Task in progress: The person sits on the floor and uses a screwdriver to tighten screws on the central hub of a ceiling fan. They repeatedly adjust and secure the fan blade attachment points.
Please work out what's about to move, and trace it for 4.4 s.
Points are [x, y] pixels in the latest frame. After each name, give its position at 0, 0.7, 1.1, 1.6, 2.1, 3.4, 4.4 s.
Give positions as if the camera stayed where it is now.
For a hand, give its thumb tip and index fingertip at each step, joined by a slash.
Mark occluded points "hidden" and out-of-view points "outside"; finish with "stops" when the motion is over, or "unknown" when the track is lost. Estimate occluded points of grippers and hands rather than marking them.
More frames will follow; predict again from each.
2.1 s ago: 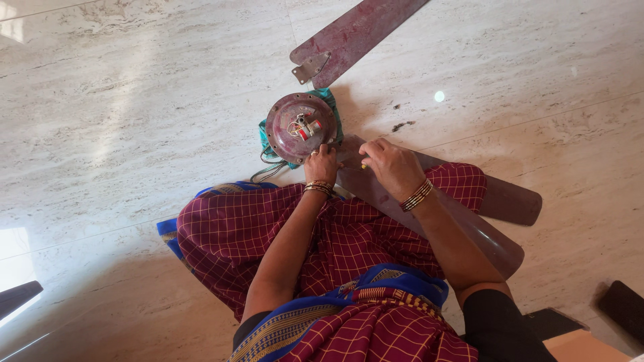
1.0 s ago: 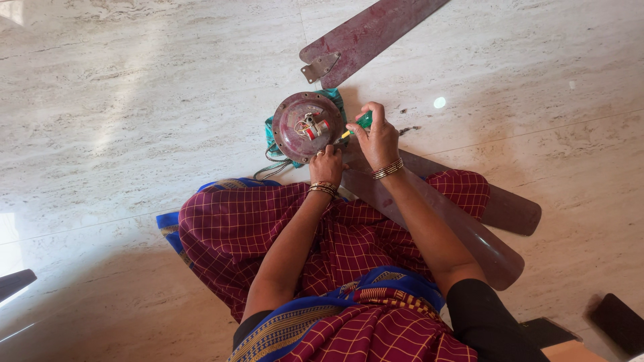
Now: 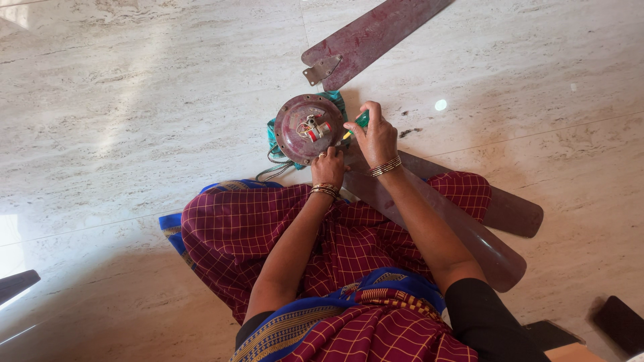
green-handled screwdriver: [357, 124] [351, 127] [347, 127] [347, 125] [349, 123] [353, 122] [343, 128]
left hand: [349, 169]/[339, 156] [349, 168]/[340, 155] [344, 168]/[338, 153] [332, 119]/[331, 110] [335, 148]/[331, 139] [334, 141]/[330, 136] [354, 132]/[351, 112]
right hand: [345, 124]/[365, 107] [345, 128]/[353, 110] [345, 130]/[348, 113] [336, 128]/[352, 112] [338, 125]/[355, 109] [344, 126]/[358, 109] [342, 136]/[347, 113]

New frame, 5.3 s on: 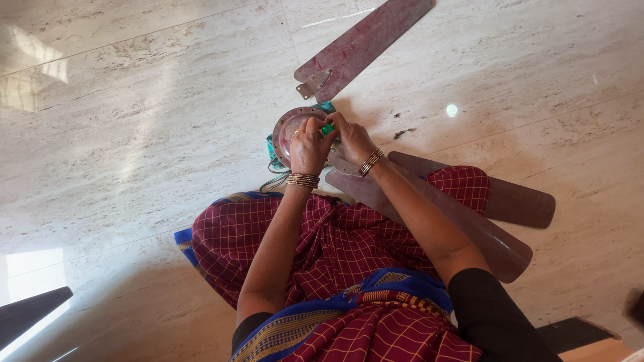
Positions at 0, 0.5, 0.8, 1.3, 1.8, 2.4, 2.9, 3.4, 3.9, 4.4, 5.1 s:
green-handled screwdriver: [328, 131] [327, 130] [327, 130] [326, 130] [339, 125] [341, 120] [342, 118] [343, 118] [342, 122] [339, 136] [340, 136]
left hand: [335, 132]/[322, 129] [336, 133]/[326, 123] [337, 136]/[328, 123] [337, 133]/[323, 127] [360, 172]/[347, 154] [365, 172]/[350, 153] [363, 173]/[349, 153] [360, 171]/[349, 155] [355, 168]/[343, 156] [342, 170]/[339, 167] [331, 162]/[330, 150]
right hand: [334, 137]/[332, 118] [333, 139]/[332, 120] [335, 138]/[332, 121] [333, 140]/[328, 122] [338, 130]/[337, 112] [337, 126]/[342, 106] [338, 125]/[345, 105] [337, 124]/[347, 105] [337, 127]/[346, 109] [334, 142]/[341, 123] [335, 140]/[343, 122]

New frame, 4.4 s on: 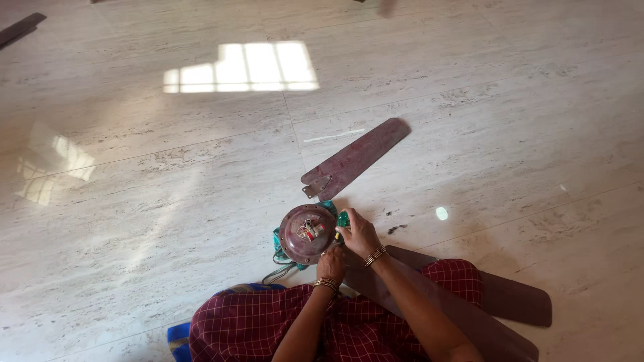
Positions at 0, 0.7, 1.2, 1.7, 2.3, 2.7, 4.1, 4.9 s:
green-handled screwdriver: [342, 222] [343, 222] [347, 220] [352, 213] [349, 214] [346, 215] [338, 221] [330, 228]
left hand: [344, 254]/[341, 250] [333, 246]/[332, 233] [332, 241]/[331, 231] [330, 236]/[333, 228] [331, 236]/[332, 229] [330, 236]/[332, 229] [331, 236]/[331, 230] [324, 230]/[324, 226]
right hand: [337, 228]/[344, 211] [339, 226]/[346, 210] [341, 224]/[349, 208] [349, 217]/[357, 202] [344, 218]/[352, 204] [339, 219]/[351, 204] [335, 223]/[340, 210] [334, 229]/[328, 222]

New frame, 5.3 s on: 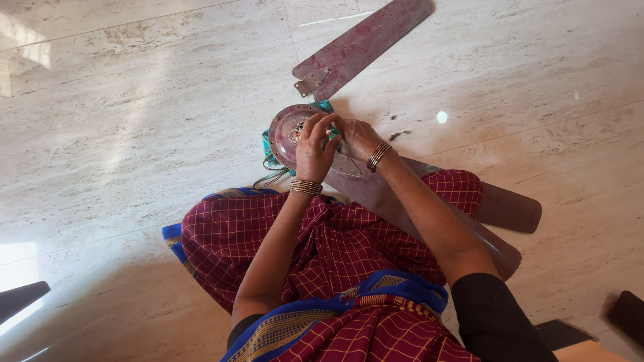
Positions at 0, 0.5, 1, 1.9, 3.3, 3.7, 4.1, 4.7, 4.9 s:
green-handled screwdriver: [332, 135] [333, 134] [327, 135] [330, 132] [330, 132] [329, 131] [330, 130] [334, 127] [341, 122]
left hand: [340, 136]/[335, 113] [335, 135]/[328, 128] [337, 139]/[323, 131] [336, 134]/[331, 122] [339, 136]/[330, 123] [339, 137]/[327, 127] [336, 138]/[326, 118] [327, 131]/[320, 117] [318, 145]/[313, 138]

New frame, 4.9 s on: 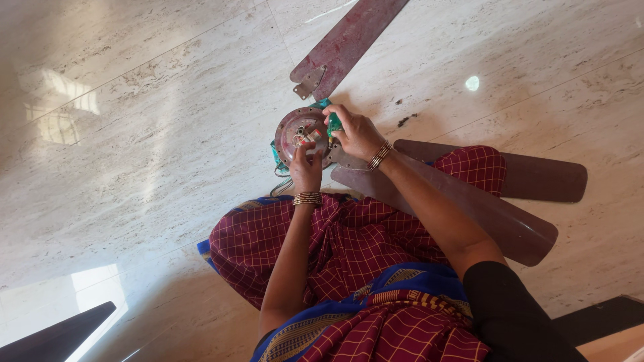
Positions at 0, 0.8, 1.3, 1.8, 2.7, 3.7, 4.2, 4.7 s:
green-handled screwdriver: [333, 127] [341, 123] [394, 115] [406, 140] stops
left hand: [320, 150]/[314, 145] [334, 154]/[332, 150] [322, 173]/[325, 170] [346, 173]/[354, 181] [353, 177]/[355, 184] stops
right hand: [332, 133]/[327, 111] [345, 130]/[343, 103] [388, 102]/[392, 91] [401, 149]/[412, 147] stops

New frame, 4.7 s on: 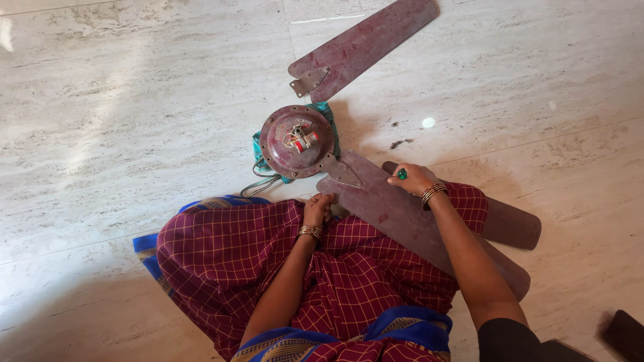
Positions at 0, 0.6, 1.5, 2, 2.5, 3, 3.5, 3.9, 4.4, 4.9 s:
green-handled screwdriver: [401, 175] [403, 175] [405, 173] [405, 171] [404, 173] [396, 158] [408, 170] stops
maroon fan blade: [419, 222] [419, 222] [419, 222] [419, 222] [425, 221] [427, 229] [434, 230] [436, 225] stops
left hand: [330, 195]/[331, 202] [333, 195]/[330, 204] [335, 192]/[333, 198] [331, 189]/[322, 188] [363, 183]/[341, 174] [363, 190]/[343, 184] [347, 148]/[337, 168] [339, 148]/[331, 169] [361, 184]/[338, 164] [359, 185]/[346, 174]
right hand: [388, 182]/[397, 180] [390, 182]/[399, 179] [391, 180]/[401, 177] [391, 179]/[402, 175] [391, 179]/[400, 177] [389, 168]/[395, 156] [350, 175]/[352, 166] [335, 185]/[334, 172] [361, 164]/[359, 158] [341, 155]/[339, 149]

